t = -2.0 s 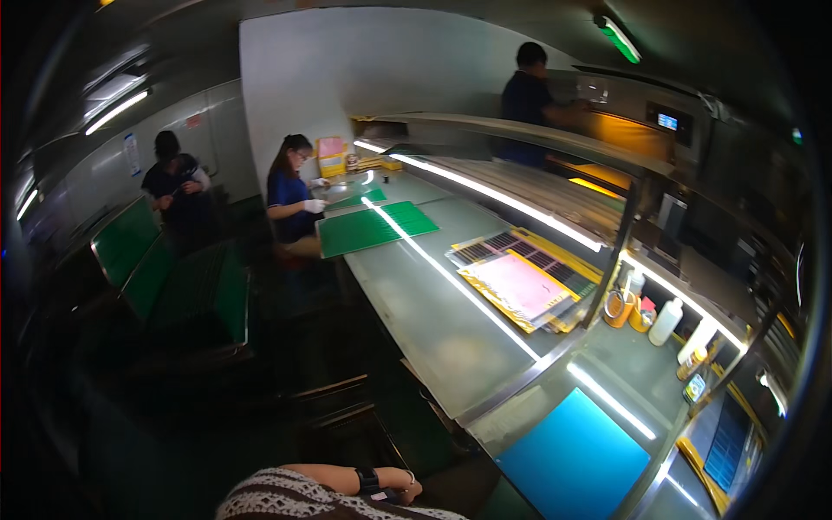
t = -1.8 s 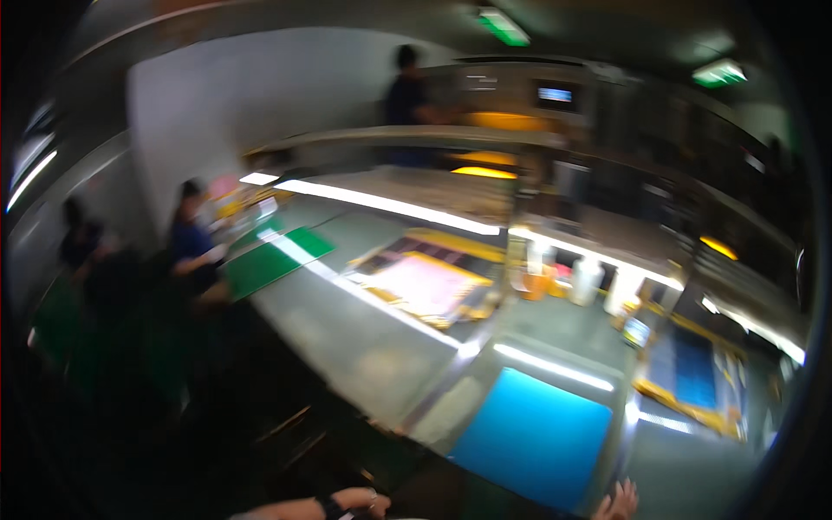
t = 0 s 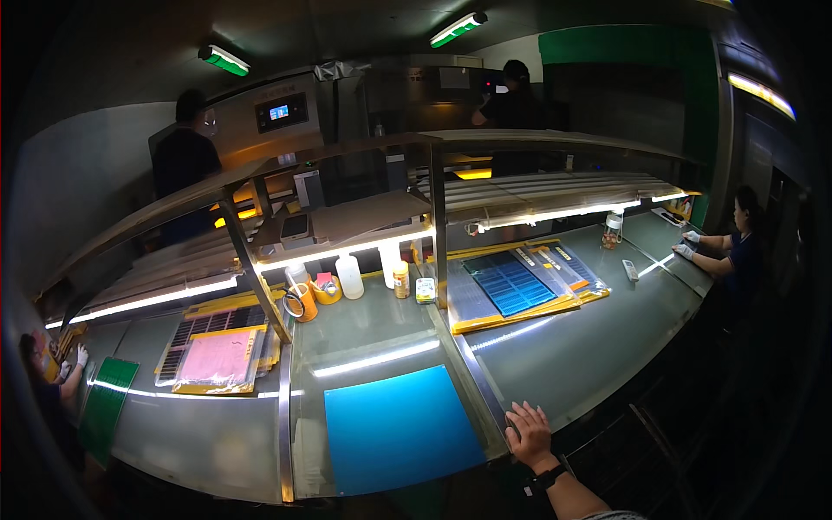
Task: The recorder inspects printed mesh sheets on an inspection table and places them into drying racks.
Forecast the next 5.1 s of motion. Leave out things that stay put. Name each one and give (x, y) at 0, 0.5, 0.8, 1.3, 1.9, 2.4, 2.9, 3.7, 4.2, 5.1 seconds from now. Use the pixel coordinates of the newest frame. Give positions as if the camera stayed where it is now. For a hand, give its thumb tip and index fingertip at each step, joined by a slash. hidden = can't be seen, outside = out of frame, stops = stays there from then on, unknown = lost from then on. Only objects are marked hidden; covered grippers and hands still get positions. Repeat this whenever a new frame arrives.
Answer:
left hand: outside outside outside outside outside outside outside (321, 469)/(304, 456) stops
right hand: (511, 430)/(511, 415) (511, 429)/(511, 414) (511, 429)/(511, 415) (510, 429)/(511, 415) (507, 427)/(508, 413) (506, 425)/(507, 411) (507, 426)/(508, 411) (512, 427)/(512, 413) (513, 428)/(512, 414) (596, 349)/(593, 351)

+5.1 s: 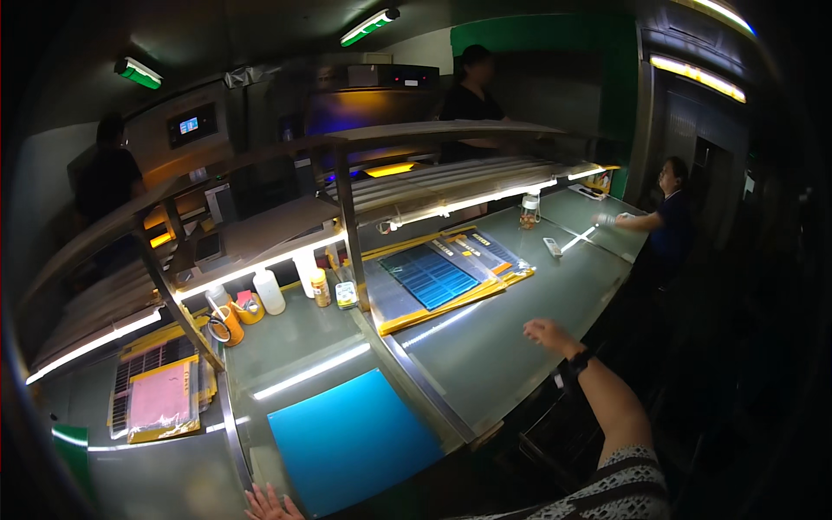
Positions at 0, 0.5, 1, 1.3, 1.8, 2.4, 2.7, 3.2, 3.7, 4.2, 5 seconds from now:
blue coated panel: hidden hidden (379, 189) (373, 192) (433, 211) (491, 375) (490, 372) (486, 372) (487, 375) (501, 361) (486, 377)
clear film with black printed pattern: hidden hidden (378, 188) (371, 191) (430, 210) (491, 374) (490, 371) (487, 369) (486, 374) hidden hidden
left hand: (284, 499)/(270, 487) (282, 500)/(266, 486) (285, 504)/(265, 491) (286, 506)/(268, 492) (288, 509)/(265, 494) (275, 496)/(257, 479) (363, 440)/(354, 413) (460, 432)/(457, 406) (457, 428)/(457, 404) (411, 413)/(411, 390) (477, 417)/(468, 390)
right hand: (525, 328)/(523, 330) (515, 253)/(506, 263) (418, 218)/(416, 206) (385, 217)/(378, 189) (470, 232)/(460, 225) (536, 407)/(517, 397) (493, 442)/(501, 422) (492, 443)/(500, 425) (505, 435)/(507, 420) (542, 378)/(530, 366) (509, 433)/(521, 413)

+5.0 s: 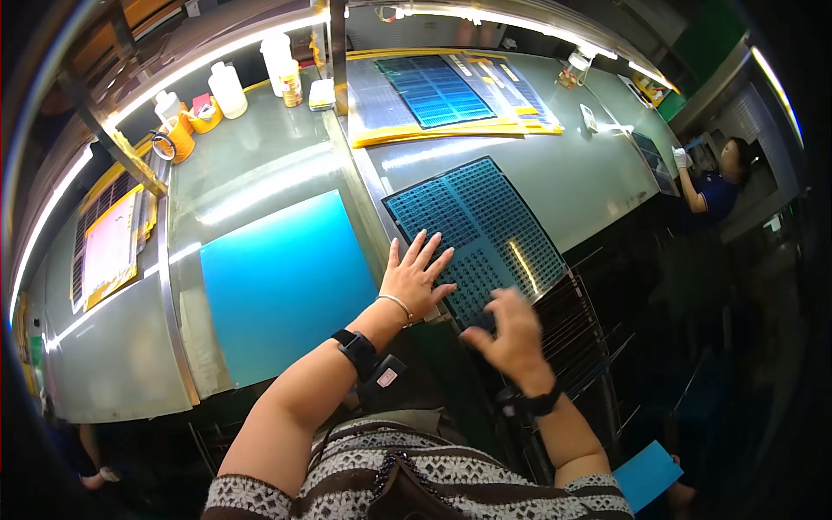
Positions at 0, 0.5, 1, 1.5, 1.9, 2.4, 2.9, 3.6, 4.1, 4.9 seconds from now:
clear film with black printed pattern: (474, 240) (485, 228) (527, 208) (472, 222) (377, 261) (289, 289) (300, 289) (311, 275) (308, 283) (309, 287)
left hand: (455, 287)/(454, 249) (437, 297)/(436, 284) (447, 298)/(456, 253) (321, 219)/(351, 221) (308, 310)/(308, 294) (253, 369)/(252, 357) (268, 379)/(254, 356) (266, 368)/(252, 357) (268, 372)/(233, 359) (268, 373)/(269, 354)
right hand: (485, 324)/(507, 306) (509, 297)/(509, 302) (556, 234)/(558, 237) (524, 318)/(537, 316) (459, 337)/(475, 318) (385, 333)/(399, 329) (384, 334)/(397, 332) (383, 335)/(398, 331) (385, 333)/(403, 309) (354, 218)/(350, 193)

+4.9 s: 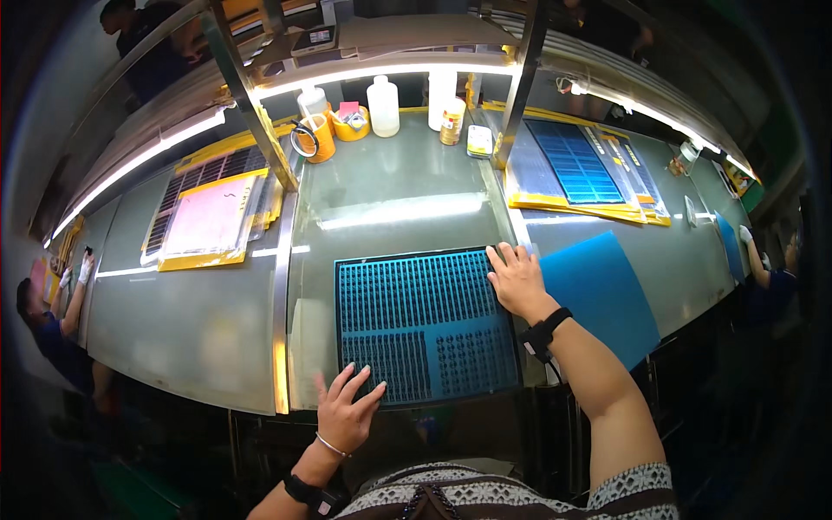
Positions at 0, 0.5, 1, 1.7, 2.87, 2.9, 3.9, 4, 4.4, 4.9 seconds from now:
blue coated panel: (598, 302) (598, 302) (598, 302) (598, 302) (587, 304) (589, 306) (612, 333) (609, 330) (590, 321) (606, 307)
clear film with black printed pattern: hidden hidden hidden hidden hidden hidden (599, 327) (597, 325) (619, 304) (599, 232)
left hand: (374, 402)/(382, 386) (384, 291)/(361, 261) (380, 288)/(359, 256) (351, 416)/(346, 390) (382, 296)/(359, 266) (404, 312)/(390, 272) (535, 318)/(569, 323) (531, 319)/(566, 324) (551, 318)/(562, 331) (532, 310)/(544, 320)
right hand: (493, 274)/(494, 249) (490, 278)/(494, 250) (504, 345)/(510, 307) (527, 386)/(512, 367) (629, 342)/(634, 350) (629, 349)/(628, 357) (542, 410)/(557, 397) (543, 405)/(556, 395) (626, 346)/(624, 350) (657, 382)/(661, 374)

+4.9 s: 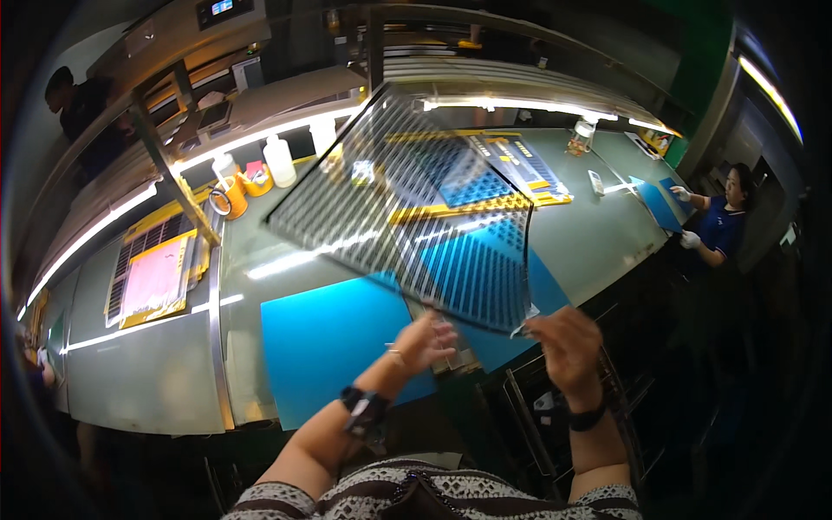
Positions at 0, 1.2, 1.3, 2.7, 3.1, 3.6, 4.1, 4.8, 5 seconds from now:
blue coated panel: (338, 348) (338, 348) (338, 348) (338, 348) (338, 348) (338, 348) (338, 348) (356, 376) (353, 376)
clear film with black printed pattern: (416, 214) (340, 345) (340, 346) (346, 348) (346, 348) (346, 348) (346, 348) (361, 375) (357, 374)
left hand: (425, 306)/(445, 314) (271, 302)/(272, 307) (271, 305)/(271, 311) (273, 323)/(269, 304) (275, 322)/(272, 303) (294, 325)/(268, 304) (300, 370)/(266, 344) (309, 442)/(309, 457) (285, 419)/(297, 427)
right hand: (535, 334)/(533, 325) (443, 387)/(451, 388) (442, 387)/(450, 388) (419, 337)/(413, 309) (398, 297)/(394, 273) (408, 330)/(409, 296) (449, 389)/(449, 382) (454, 386)/(446, 396) (445, 402)/(432, 394)

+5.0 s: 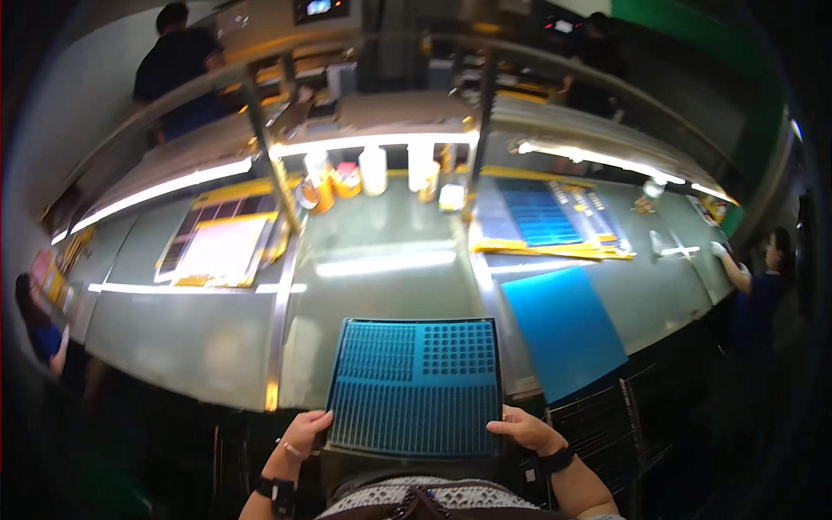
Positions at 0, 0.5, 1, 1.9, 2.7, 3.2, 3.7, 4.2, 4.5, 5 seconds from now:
blue coated panel: (416, 385) (615, 89) (631, 87) hidden hidden hidden hidden hidden hidden hidden
blue coated panel: (563, 330) (563, 330) (563, 330) (561, 338) (680, 409) (642, 414) (644, 408) (643, 406) hidden hidden
clear film with black printed pattern: (416, 385) (614, 90) (631, 87) hidden hidden hidden hidden hidden hidden hidden
left hand: (331, 413)/(339, 423) (385, 397)/(369, 357) (376, 422)/(360, 375) (366, 417)/(349, 369) unknown
right hand: (493, 424)/(481, 415) (692, 189)/(677, 170) (583, 68)/(573, 81) (596, 378)/(600, 380) (642, 461)/(640, 460) (607, 443)/(603, 451) (610, 438)/(609, 445) (613, 432)/(611, 439) (597, 411)/(605, 421) (479, 436)/(479, 439)

